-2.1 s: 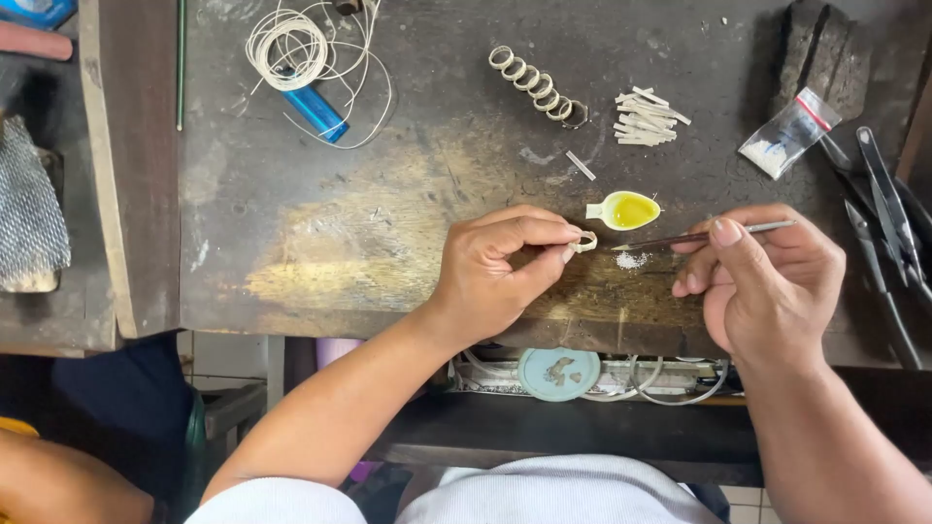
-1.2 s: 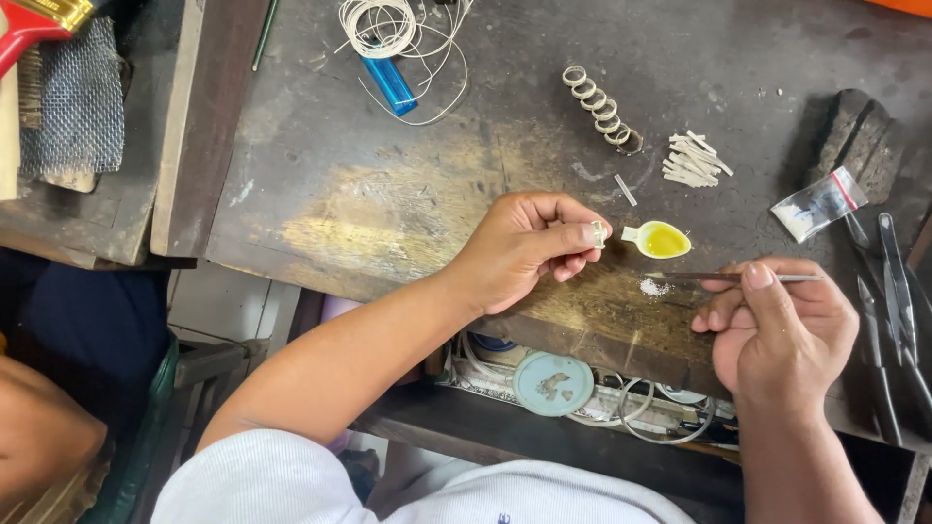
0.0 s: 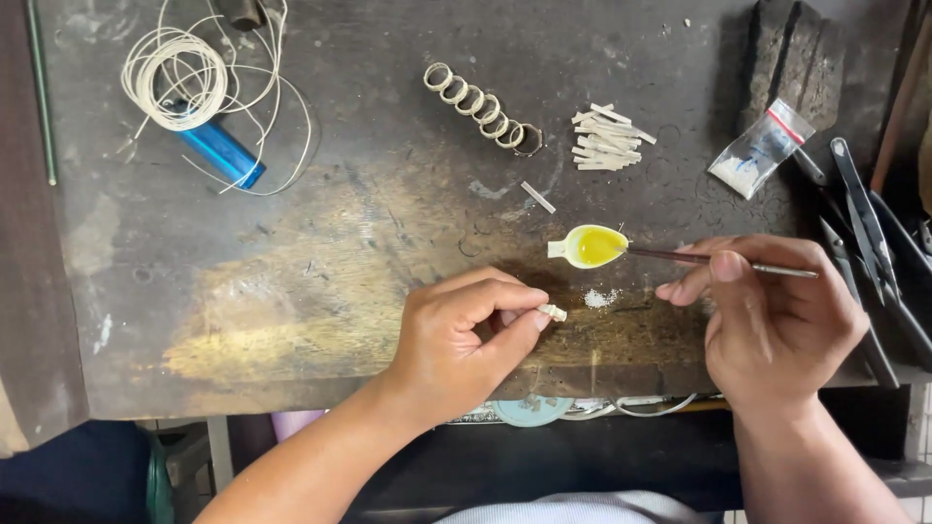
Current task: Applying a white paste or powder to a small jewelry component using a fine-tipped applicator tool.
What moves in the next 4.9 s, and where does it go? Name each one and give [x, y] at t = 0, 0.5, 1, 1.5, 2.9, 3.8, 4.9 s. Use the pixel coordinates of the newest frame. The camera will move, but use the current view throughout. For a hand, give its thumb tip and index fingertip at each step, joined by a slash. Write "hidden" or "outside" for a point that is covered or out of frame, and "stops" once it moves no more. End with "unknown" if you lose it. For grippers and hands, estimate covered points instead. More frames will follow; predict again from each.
fine-tipped brown brush: [714, 261] [702, 253] [718, 247] [667, 290] [708, 259] [714, 260] [664, 306]
left hand: [544, 312]/[546, 306] [542, 306]/[543, 299] [541, 294]/[541, 300] stops
right hand: [723, 252]/[730, 256] [705, 240]/[715, 247] [726, 238]/[722, 242] [689, 288]/[677, 287] [712, 249]/[718, 253] [724, 247]/[724, 260] [676, 306]/[671, 299]

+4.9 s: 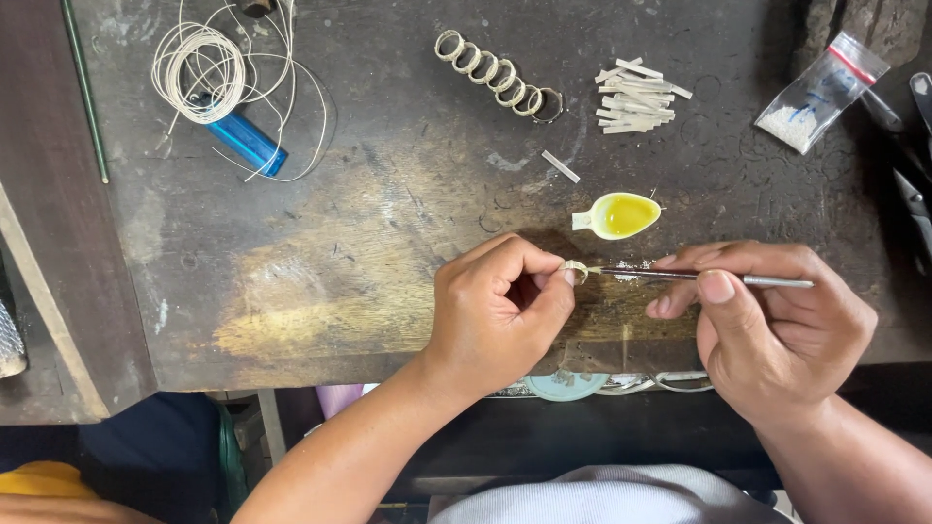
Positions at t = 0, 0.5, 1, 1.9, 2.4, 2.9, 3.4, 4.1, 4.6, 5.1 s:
small silver ring: [575, 271] [577, 272] [577, 269] [584, 286] [584, 286] [583, 296] [586, 311] stops
fine-tipped brown brush: [699, 275] [694, 283] [740, 275] [734, 246] [735, 247] [729, 253] [737, 282] [694, 283] [698, 287] [702, 289]
left hand: [565, 268]/[556, 288] [564, 267]/[556, 289] [567, 264]/[568, 273] [572, 276]/[587, 265] [574, 279]/[587, 263] [573, 287]/[583, 281] [577, 301]/[590, 294] stops
right hand: [712, 275]/[708, 267] [700, 283]/[700, 269] [749, 265]/[746, 268] [729, 230]/[729, 231] [735, 230]/[732, 232] [735, 237]/[726, 240] [751, 266]/[745, 277] [708, 284]/[695, 280] [715, 290]/[698, 275] [719, 289]/[704, 281]

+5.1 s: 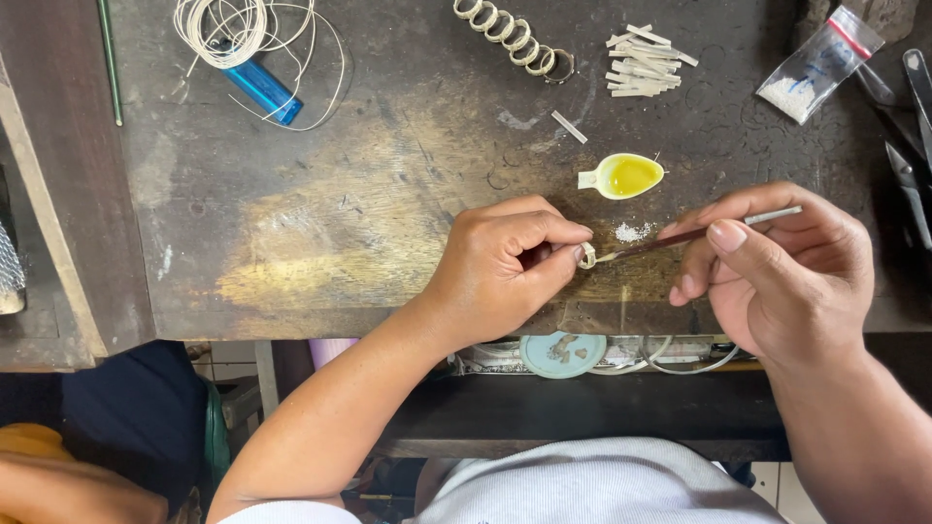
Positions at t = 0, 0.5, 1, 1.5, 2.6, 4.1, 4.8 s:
right hand: [716, 232]/[702, 228] [705, 224]/[695, 227] [705, 222]/[701, 232] [708, 214]/[703, 231] [710, 221]/[697, 230] stops

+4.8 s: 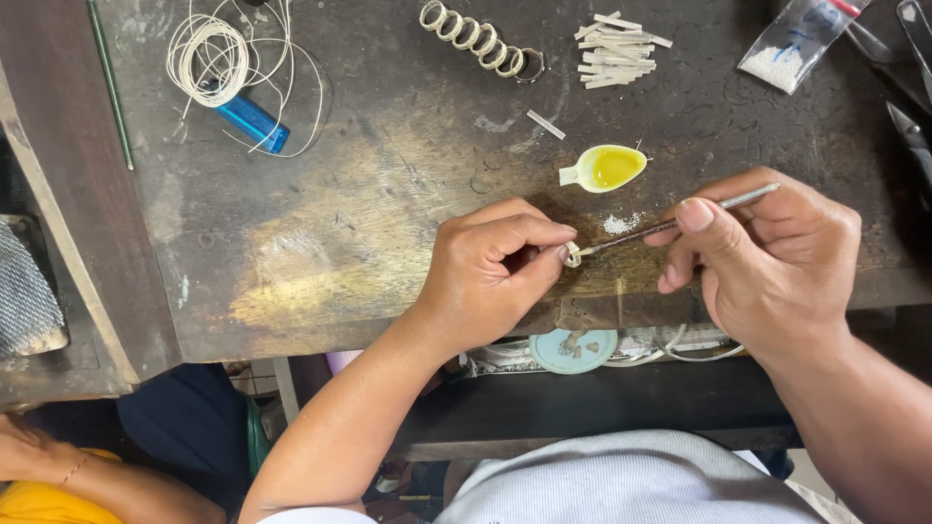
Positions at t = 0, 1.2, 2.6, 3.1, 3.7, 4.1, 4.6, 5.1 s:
fine-tipped brown brush: [679, 220] [684, 224] [721, 193] [706, 188] [714, 205] [677, 226] stops
right hand: [684, 212]/[676, 220] [700, 209]/[691, 218] [716, 179]/[718, 189] [699, 170]/[708, 183] [723, 188]/[725, 201] [690, 216]/[682, 224] [688, 220]/[678, 216] [687, 212]/[678, 211]

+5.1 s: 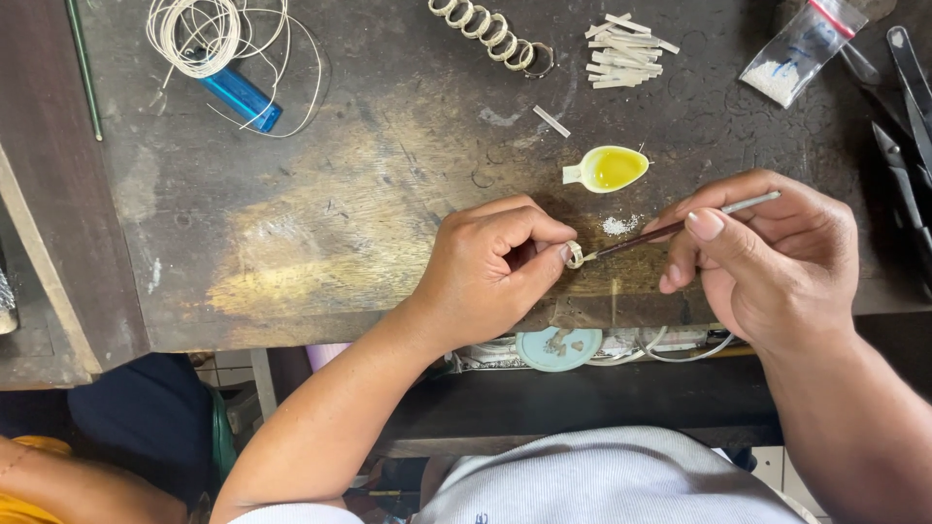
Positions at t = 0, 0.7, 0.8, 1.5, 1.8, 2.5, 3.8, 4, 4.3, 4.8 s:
fine-tipped brown brush: [680, 226] [684, 227] [684, 228] [683, 225] [686, 223] [716, 217] [705, 212] [695, 213] [696, 215] [703, 213]
right hand: [691, 216]/[681, 216] [694, 217]/[686, 219] [692, 218]/[685, 220] [691, 213]/[683, 216] [695, 213]/[686, 215] [733, 199]/[723, 211] [728, 199]/[714, 208] [714, 201]/[699, 209] [716, 208]/[697, 213] [737, 200]/[714, 207]

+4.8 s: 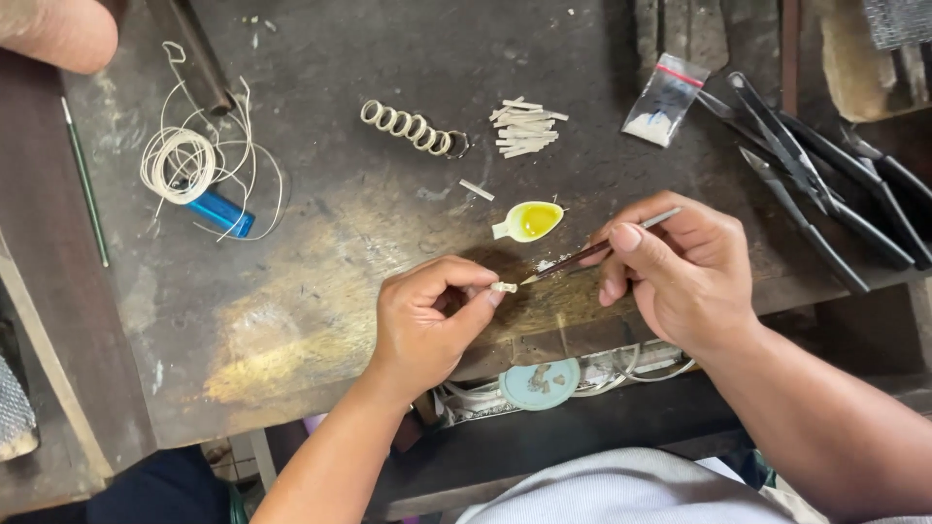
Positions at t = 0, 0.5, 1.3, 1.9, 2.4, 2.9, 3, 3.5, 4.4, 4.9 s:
small silver ring: [504, 287] [503, 282] [498, 343] [544, 357] [558, 317] [327, 326] [288, 365] [243, 498] [271, 515] outside
fine-tipped brown brush: [599, 246] [638, 251] [637, 338] [599, 333] [607, 291] [331, 285] [293, 324] [253, 455] [276, 474] [284, 512]
left hand: [497, 288]/[495, 287] [501, 286]/[497, 286] [507, 359]/[494, 349] [557, 379]/[534, 370] [554, 394]/[538, 378] outside outside outside outside outside
right hand: [618, 232]/[608, 239] [645, 237]/[641, 241] [623, 327]/[589, 340] [563, 357]/[555, 363] [556, 322]/[556, 326] [354, 315]/[358, 344] [321, 348]/[330, 374] [278, 470]/[296, 487] [302, 498]/[312, 504] [311, 518]/outside

